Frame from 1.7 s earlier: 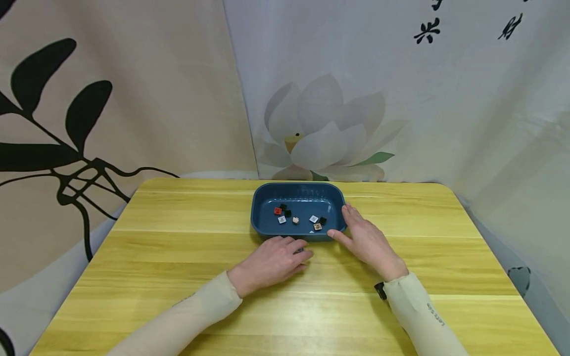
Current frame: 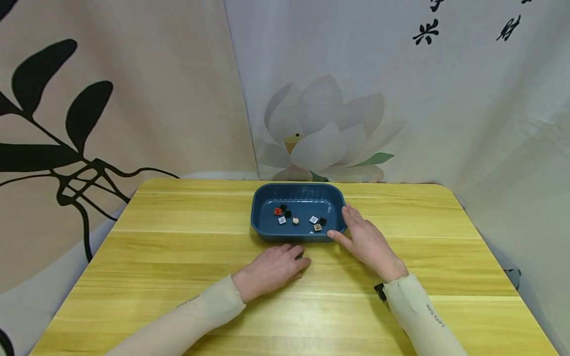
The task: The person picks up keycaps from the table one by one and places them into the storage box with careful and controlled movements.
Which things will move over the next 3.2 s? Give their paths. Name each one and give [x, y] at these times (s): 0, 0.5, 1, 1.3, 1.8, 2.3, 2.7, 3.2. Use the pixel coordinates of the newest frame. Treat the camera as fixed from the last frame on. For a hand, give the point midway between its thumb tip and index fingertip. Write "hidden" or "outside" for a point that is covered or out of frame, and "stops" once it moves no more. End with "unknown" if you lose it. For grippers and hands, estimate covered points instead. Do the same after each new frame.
black keycap: [300, 256] [297, 257] [295, 252] [295, 243] [291, 222] hidden hidden hidden
left hand: [300, 268] [289, 265] [289, 260] [290, 249] [291, 231] [289, 220] stops

